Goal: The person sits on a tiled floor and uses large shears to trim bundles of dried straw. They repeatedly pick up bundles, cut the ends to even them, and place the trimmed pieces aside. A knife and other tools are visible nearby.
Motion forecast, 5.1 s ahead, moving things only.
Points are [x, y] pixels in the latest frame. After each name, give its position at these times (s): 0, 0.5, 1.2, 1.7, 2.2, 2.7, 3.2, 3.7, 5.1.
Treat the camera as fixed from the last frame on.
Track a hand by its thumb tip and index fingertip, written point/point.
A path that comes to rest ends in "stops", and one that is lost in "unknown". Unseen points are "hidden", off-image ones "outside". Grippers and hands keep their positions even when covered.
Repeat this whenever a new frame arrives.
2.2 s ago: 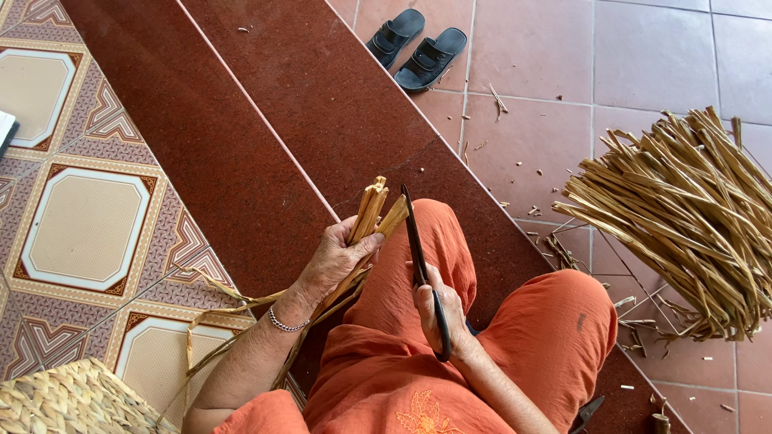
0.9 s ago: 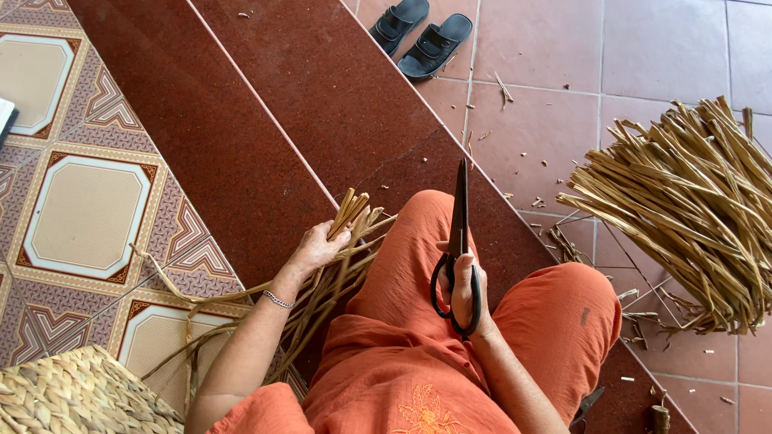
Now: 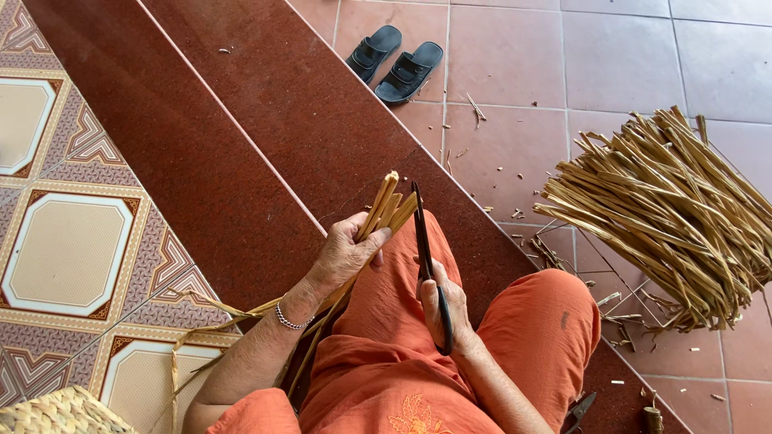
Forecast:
large black-handled shears: [428, 268] [431, 268] [455, 262] [414, 274] [422, 270] [440, 265] [432, 264] [432, 263] [475, 258]
bundle of long dried straw: [338, 271] [347, 275] [305, 299] [323, 282] [334, 277] [336, 280] [337, 281] [336, 281] [311, 301]
left hand: [386, 231]/[389, 233] [397, 236]/[403, 234] [333, 251]/[328, 258] [372, 238]/[376, 235] [393, 241]/[396, 243] [385, 236]/[391, 243] [388, 235]/[393, 259] [387, 236]/[389, 268] [343, 252]/[329, 237]
right hand: [429, 279]/[420, 258] [433, 277]/[419, 267] [463, 263]/[438, 253] [417, 281]/[406, 264] [426, 279]/[412, 267] [444, 275]/[428, 251] [433, 278]/[429, 248] [431, 277]/[425, 254] [494, 262]/[457, 253]

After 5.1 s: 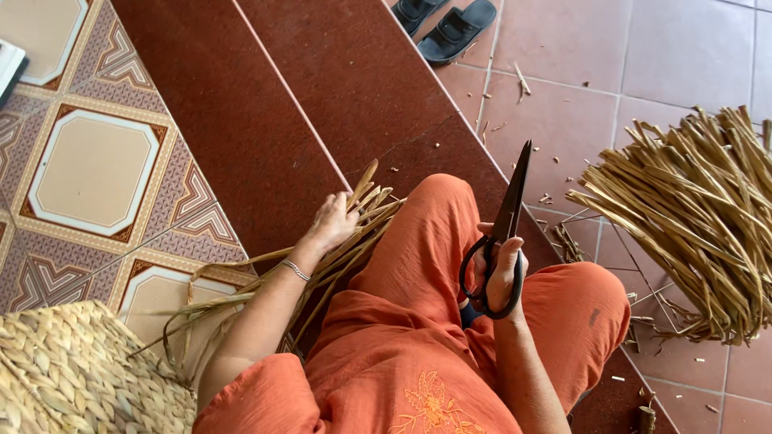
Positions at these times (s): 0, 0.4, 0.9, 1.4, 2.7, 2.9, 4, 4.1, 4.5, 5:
large black-handled shears: [501, 235] [512, 238] [559, 250] [588, 250] [567, 308] [588, 316] [630, 354] [633, 355] [626, 356] [631, 363]
bundle of long dried straw: [323, 256] [312, 265] [313, 246] [402, 158] [414, 80] [431, 99] [485, 118] stops
left hand: [361, 213]/[348, 195] [356, 295]/[332, 228] [330, 251]/[322, 239] [410, 144]/[412, 145] [391, 49]/[405, 58] [410, 63]/[424, 72] [479, 83]/[487, 95] stops
right hand: [520, 242]/[480, 228] [534, 244]/[494, 230] [584, 261]/[537, 238] [618, 252]/[569, 242] [569, 315]/[553, 289] [589, 328]/[584, 295] [616, 365]/[635, 334] [618, 366]/[640, 337] [612, 370]/[633, 338] [629, 371]/[613, 338]

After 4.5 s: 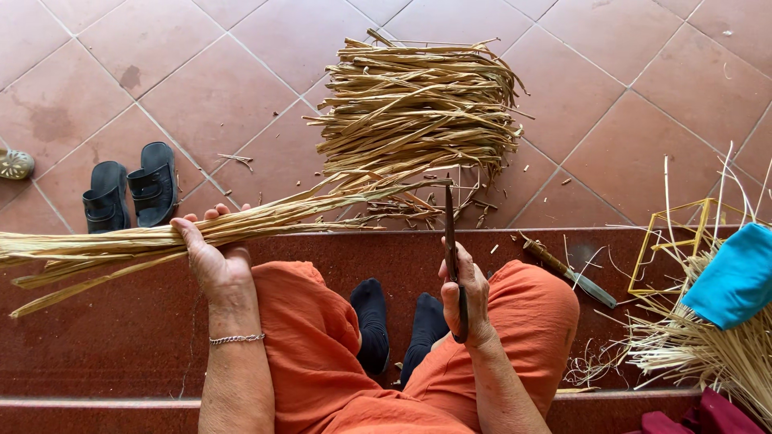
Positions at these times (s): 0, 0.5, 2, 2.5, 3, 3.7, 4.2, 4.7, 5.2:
large black-handled shears: [452, 259] [467, 252] [454, 257] [434, 261] [443, 252] [454, 262] [428, 267] [437, 265] [446, 266]
bundle of long dried straw: [211, 231] [215, 230] [220, 228] [221, 230] [221, 226] [214, 232] [202, 244] [205, 246] [208, 245]
left hand: [171, 224]/[191, 219] [174, 224]/[194, 218] [151, 237]/[174, 232] [153, 240]/[175, 233] [151, 237]/[174, 232] [141, 236]/[164, 234] [124, 243]/[152, 239] stops
right hand: [449, 284]/[449, 238] [465, 264]/[448, 247] [468, 263]/[438, 255] [425, 261]/[432, 256] [442, 244]/[435, 250] [469, 276]/[439, 255] [441, 279]/[417, 257] [439, 278]/[436, 247] [451, 273]/[430, 269]

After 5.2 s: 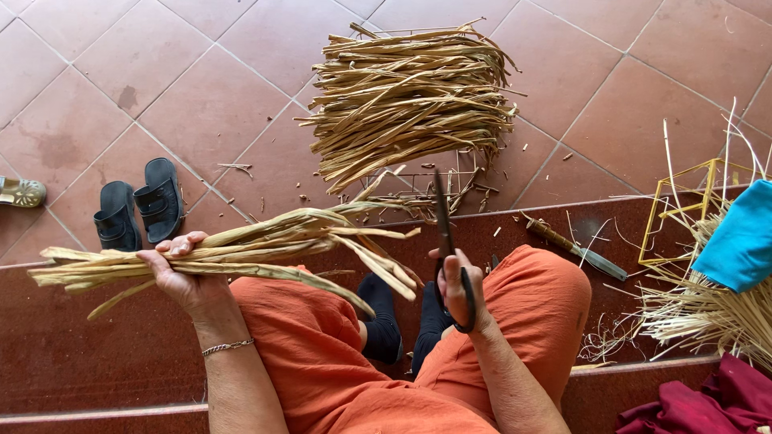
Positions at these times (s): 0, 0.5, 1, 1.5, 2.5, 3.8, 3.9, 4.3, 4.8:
large black-handled shears: [449, 253] [439, 253] [455, 248] [405, 282] [450, 252] [421, 274] [436, 272] [536, 268] [462, 271]
bundle of long dried straw: [215, 253] [218, 245] [215, 247] [209, 244] [216, 245] [211, 239] [208, 236] [245, 178] [306, 201]
left hand: [133, 259]/[162, 253] [132, 271]/[166, 263] [138, 271]/[169, 262] [130, 278]/[161, 265] [148, 265]/[174, 257] [159, 238]/[184, 235] [143, 241]/[172, 237] [159, 160]/[179, 165] unknown
right hand: [453, 259]/[434, 257] [452, 254]/[426, 248] [467, 248]/[436, 253] [417, 284]/[392, 285] [457, 255]/[432, 250] [420, 286]/[409, 270] [435, 288]/[421, 269] [531, 256]/[522, 260] [455, 282]/[479, 266]

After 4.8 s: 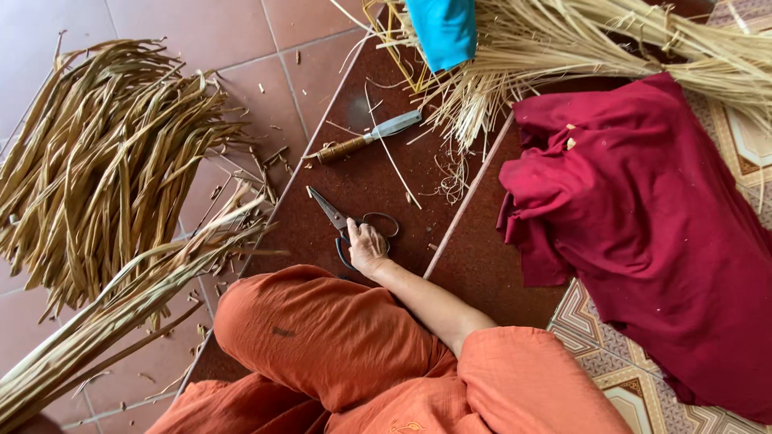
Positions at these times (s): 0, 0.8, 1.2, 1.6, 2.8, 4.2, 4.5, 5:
bundle of long dried straw: [113, 396] [258, 329] [505, 289] [558, 313] [521, 238] stops
bundle of dried straw with curled tips: hidden hidden hidden hidden hidden [209, 207] [190, 208] [226, 227]
right hand: [347, 241]/[348, 210] [305, 318]/[285, 277] [507, 301]/[494, 278] [537, 334]/[559, 284] [424, 250]/[423, 245] [443, 242]/[451, 230] [399, 234]/[402, 206] [411, 253]/[414, 231]

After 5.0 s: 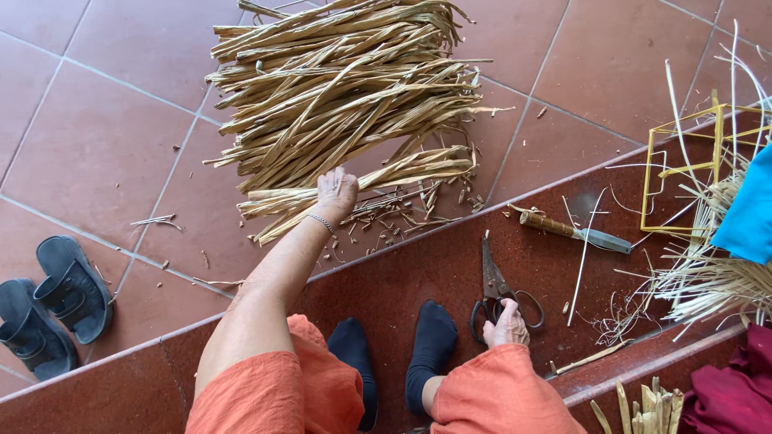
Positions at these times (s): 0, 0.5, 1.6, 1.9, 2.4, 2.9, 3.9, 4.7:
large black-handled shears: [492, 295] [529, 293] outside outside outside outside [488, 410] [491, 414]
bundle of dried straw with curled tips: [356, 184] [377, 108] [362, 229] [396, 235] [453, 299] [495, 342] [400, 292] [390, 290]
left hand: [349, 186]/[351, 184] [383, 139]/[381, 141] [366, 213]/[393, 208] [387, 210]/[429, 218] [443, 270]/[464, 275] [487, 368]/[492, 285] [425, 279]/[424, 285] [420, 287]/[417, 286]
right hand: [479, 328]/[496, 312] [501, 305]/[515, 293] [530, 358]/[514, 300] [506, 349]/[515, 288] [544, 322]/[546, 307] [512, 334]/[525, 304] [467, 334]/[461, 294] [456, 336]/[458, 302]

